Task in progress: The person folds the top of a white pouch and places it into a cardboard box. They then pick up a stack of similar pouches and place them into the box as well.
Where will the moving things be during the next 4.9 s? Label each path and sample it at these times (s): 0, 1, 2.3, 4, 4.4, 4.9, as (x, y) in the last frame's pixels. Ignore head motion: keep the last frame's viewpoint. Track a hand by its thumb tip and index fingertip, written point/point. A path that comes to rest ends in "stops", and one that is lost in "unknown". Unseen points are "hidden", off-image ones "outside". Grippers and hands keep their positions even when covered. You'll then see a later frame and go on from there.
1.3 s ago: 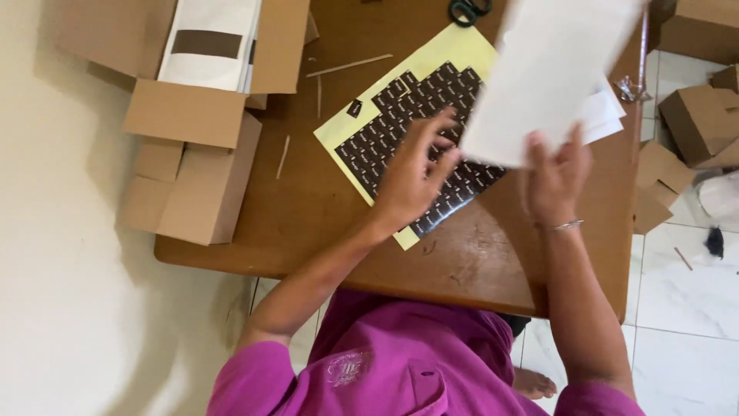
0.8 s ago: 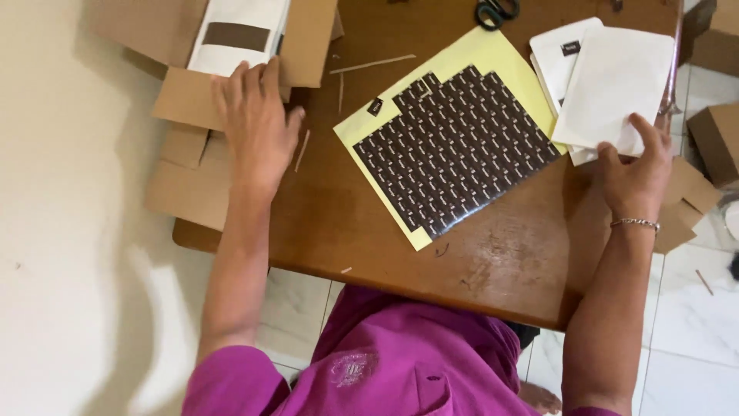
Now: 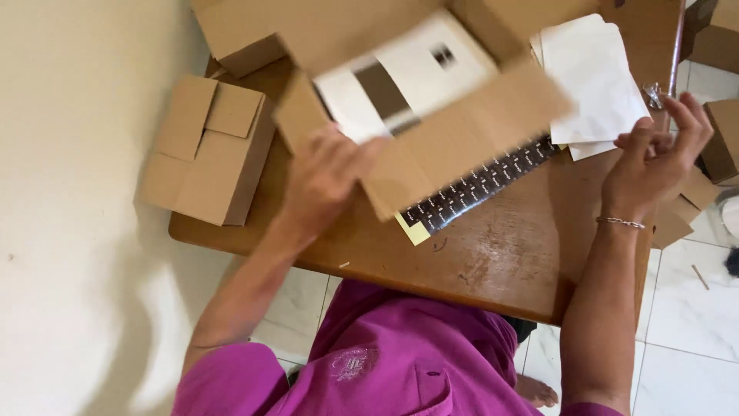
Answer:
cardboard box holding white pouches: (404, 87) (457, 159) stops
left hand: (360, 155)/(370, 136) (399, 250)/(402, 195) (417, 66)/(416, 51) (395, 57)/(405, 42) (393, 57)/(404, 45) (399, 59)/(408, 46)
right hand: (648, 119)/(661, 102) (622, 119)/(600, 104) (626, 129)/(650, 101) unknown

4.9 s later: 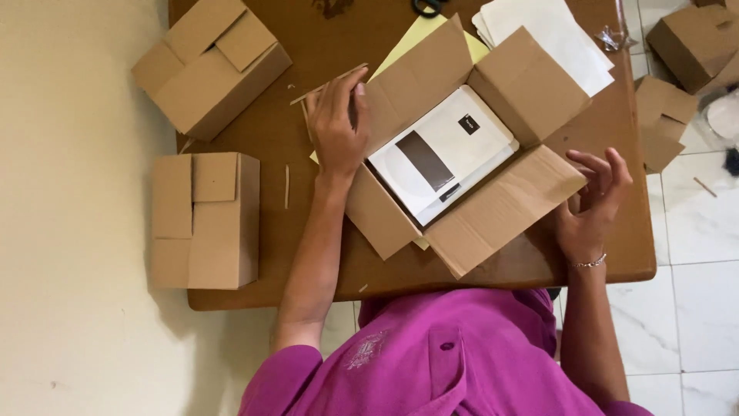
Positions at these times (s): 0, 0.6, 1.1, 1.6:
cardboard box holding white pouches: (440, 156) (445, 149) (431, 147) (428, 147)
right hand: (565, 187)/(609, 153) (529, 171)/(591, 118) (516, 148)/(521, 125) (497, 164)/(500, 137)

